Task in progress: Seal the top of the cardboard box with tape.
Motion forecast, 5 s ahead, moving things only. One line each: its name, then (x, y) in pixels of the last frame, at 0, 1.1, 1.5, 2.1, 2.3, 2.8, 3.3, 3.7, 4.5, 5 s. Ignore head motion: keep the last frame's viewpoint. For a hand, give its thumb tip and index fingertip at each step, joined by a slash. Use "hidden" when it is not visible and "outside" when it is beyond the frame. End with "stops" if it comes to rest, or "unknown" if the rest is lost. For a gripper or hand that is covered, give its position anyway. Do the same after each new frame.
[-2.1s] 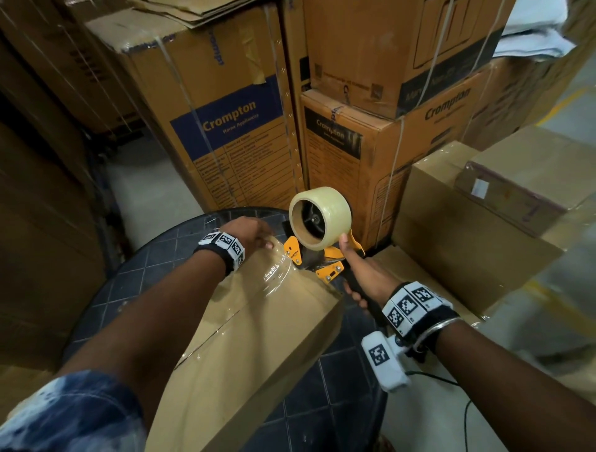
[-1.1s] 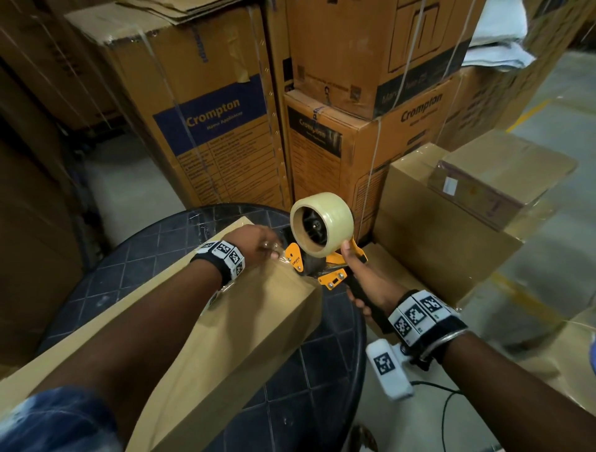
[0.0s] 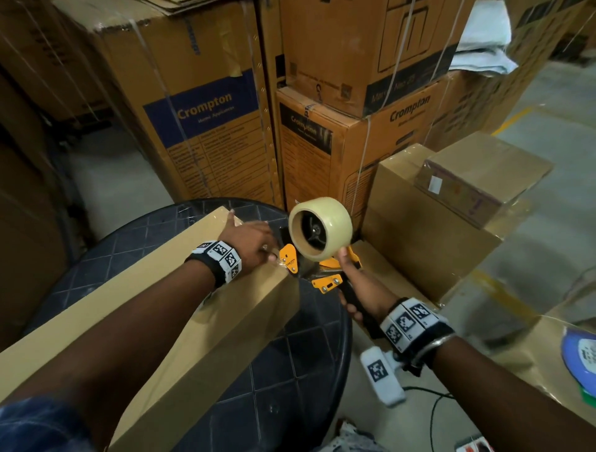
orange tape dispenser with tape roll: (319, 251) (323, 259) (332, 268) (332, 276) (330, 276) (327, 276) (330, 273) (316, 261) (307, 266) (306, 267)
long brown cardboard box with taped seams: (168, 334) (148, 331) (142, 337) (146, 331) (149, 324) (154, 318) (158, 316) (161, 309) (164, 305) (155, 320)
left hand: (272, 255)/(275, 249) (270, 254)/(271, 250) (265, 255)/(267, 244) (290, 266)/(287, 255) (285, 271)/(287, 253) (284, 271)/(289, 255) (287, 262)/(287, 265) (287, 257)/(285, 230) (284, 258)/(251, 232) (284, 268)/(250, 247)
right hand: (336, 243)/(337, 297) (345, 253)/(348, 305) (356, 261)/(358, 310) (357, 270)/(347, 308) (352, 270)/(346, 310) (352, 273)/(340, 312) (346, 269)/(344, 313) (327, 260)/(324, 300) (320, 266)/(306, 300) (319, 263)/(323, 283)

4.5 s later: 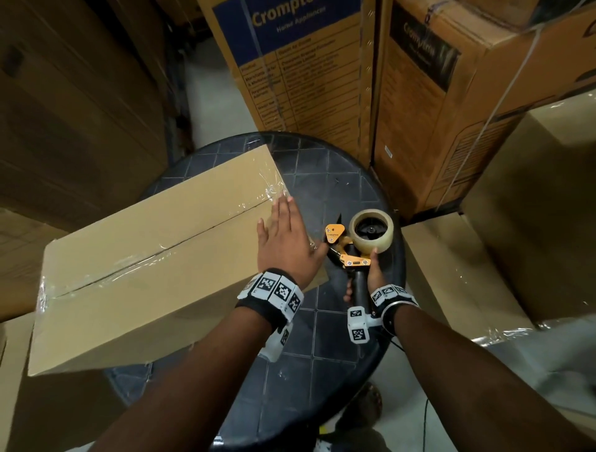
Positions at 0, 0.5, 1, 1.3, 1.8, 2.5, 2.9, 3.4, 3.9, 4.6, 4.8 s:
long brown cardboard box with taped seams: (179, 259) (169, 271) (154, 274) (145, 278) (141, 282) (138, 284) (143, 280) (152, 281) (165, 282) stops
left hand: (322, 238)/(289, 196) (312, 255)/(283, 214) (276, 288)/(269, 226) (261, 276)/(264, 225) (264, 270)/(261, 226) (269, 265)/(270, 229) (272, 261)/(264, 222) (278, 259)/(263, 220) (277, 260)/(266, 225) stops
right hand: (376, 248)/(347, 283) (375, 244)/(376, 267) (320, 224)/(300, 234) (330, 226)/(301, 233) (310, 254)/(300, 254) (316, 253)/(310, 239) (267, 225)/(279, 196) (274, 221)/(270, 210) (263, 185)/(273, 163) (262, 184)/(276, 143) (262, 189)/(262, 156)

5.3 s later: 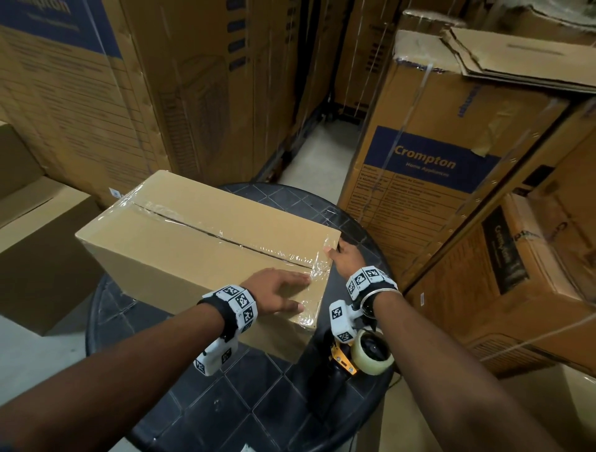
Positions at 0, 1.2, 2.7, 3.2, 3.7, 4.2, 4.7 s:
long brown cardboard box with taped seams: (212, 260) (211, 252) (218, 256) (227, 257) (233, 260) stops
left hand: (304, 305)/(310, 278) (249, 273)/(257, 253) (209, 254)/(216, 234) (184, 242)/(192, 223) (167, 244)/(183, 224) (130, 230)/(151, 209) (130, 226)/(140, 192)
right hand: (325, 250)/(325, 245) (312, 275)/(305, 256) (294, 276)/(286, 270) (274, 276)/(311, 260) (238, 262)/(276, 255) (216, 252)/(255, 246) (171, 240)/(210, 233)

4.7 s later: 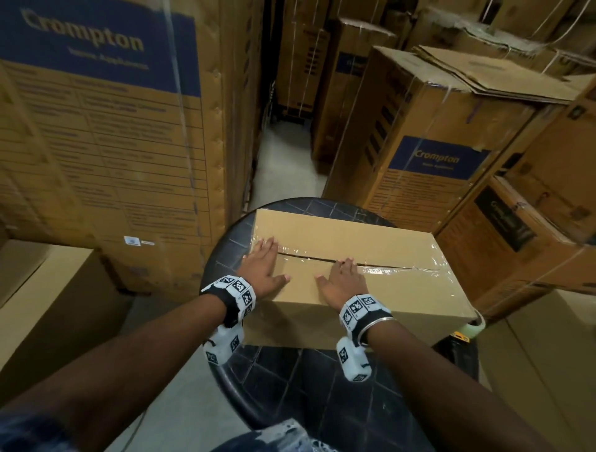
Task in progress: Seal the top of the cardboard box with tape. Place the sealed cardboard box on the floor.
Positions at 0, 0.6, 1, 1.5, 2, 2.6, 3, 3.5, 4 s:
left hand: (286, 273)/(274, 236) (260, 254)/(260, 236) (257, 258)/(252, 241) (258, 263)/(253, 247) (240, 255)/(248, 249) (254, 238)/(243, 222) (260, 231)/(251, 213) (261, 231)/(252, 214) (258, 233)/(255, 214)
right hand: (318, 275)/(341, 260) (267, 294)/(289, 263) (253, 308)/(273, 264) (251, 319)/(276, 265) (232, 302)/(273, 256) (230, 317)/(272, 255) (234, 319)/(268, 256) (267, 249)/(268, 215) (259, 238)/(263, 218)

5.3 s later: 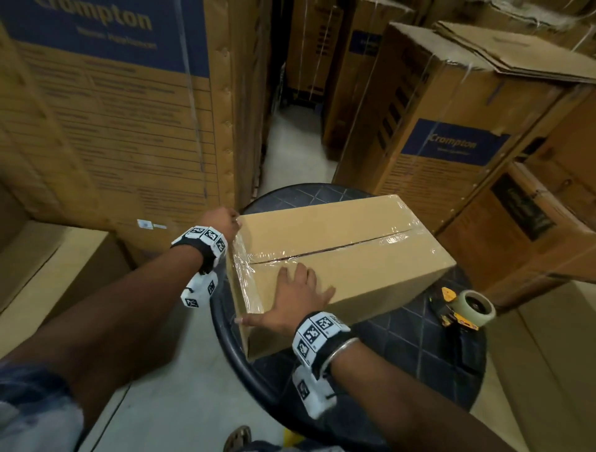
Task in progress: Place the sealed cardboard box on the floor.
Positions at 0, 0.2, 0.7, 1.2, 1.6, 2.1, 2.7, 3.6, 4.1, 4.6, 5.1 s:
long brown cardboard box with taped seams: (335, 264) (329, 269) (348, 289) (355, 284) (368, 282) (516, 267) outside (544, 364) (515, 368) (511, 377) (516, 374)
left hand: (240, 218)/(238, 214) (228, 240)/(223, 236) (290, 332)/(270, 334) (326, 321)/(296, 305) (351, 321)/(334, 299) (518, 302)/(487, 279) outside (561, 405)/(527, 383) (534, 428)/(502, 403) (514, 426)/(499, 397) (514, 424)/(498, 394)
right hand: (239, 316)/(286, 266) (253, 348)/(288, 282) (377, 388)/(363, 322) (419, 342)/(431, 323) (422, 325)/(429, 330) outside outside outside (569, 427)/(573, 429) (564, 442)/outside (575, 449)/outside

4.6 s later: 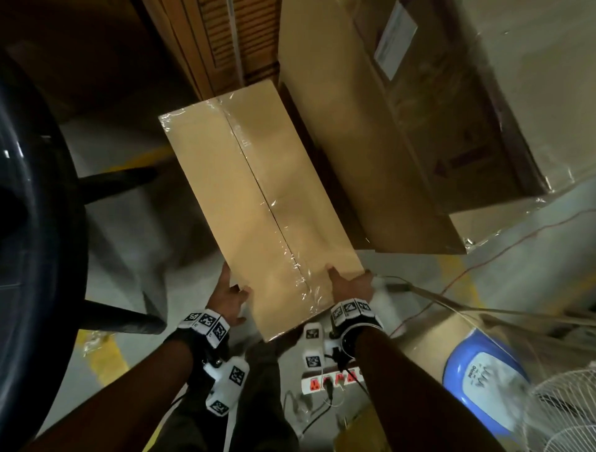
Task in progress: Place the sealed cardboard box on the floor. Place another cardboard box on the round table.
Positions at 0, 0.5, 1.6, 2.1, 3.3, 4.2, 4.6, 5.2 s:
long brown cardboard box with taped seams: (264, 205) (264, 201) (246, 227) (246, 227) hidden hidden hidden hidden
left hand: (250, 293)/(236, 257) (248, 292)/(228, 257) (183, 292)/(189, 262) outside unknown
right hand: (325, 266)/(360, 267) (335, 270)/(363, 264) (276, 291)/(288, 285) outside/(38, 349) unknown

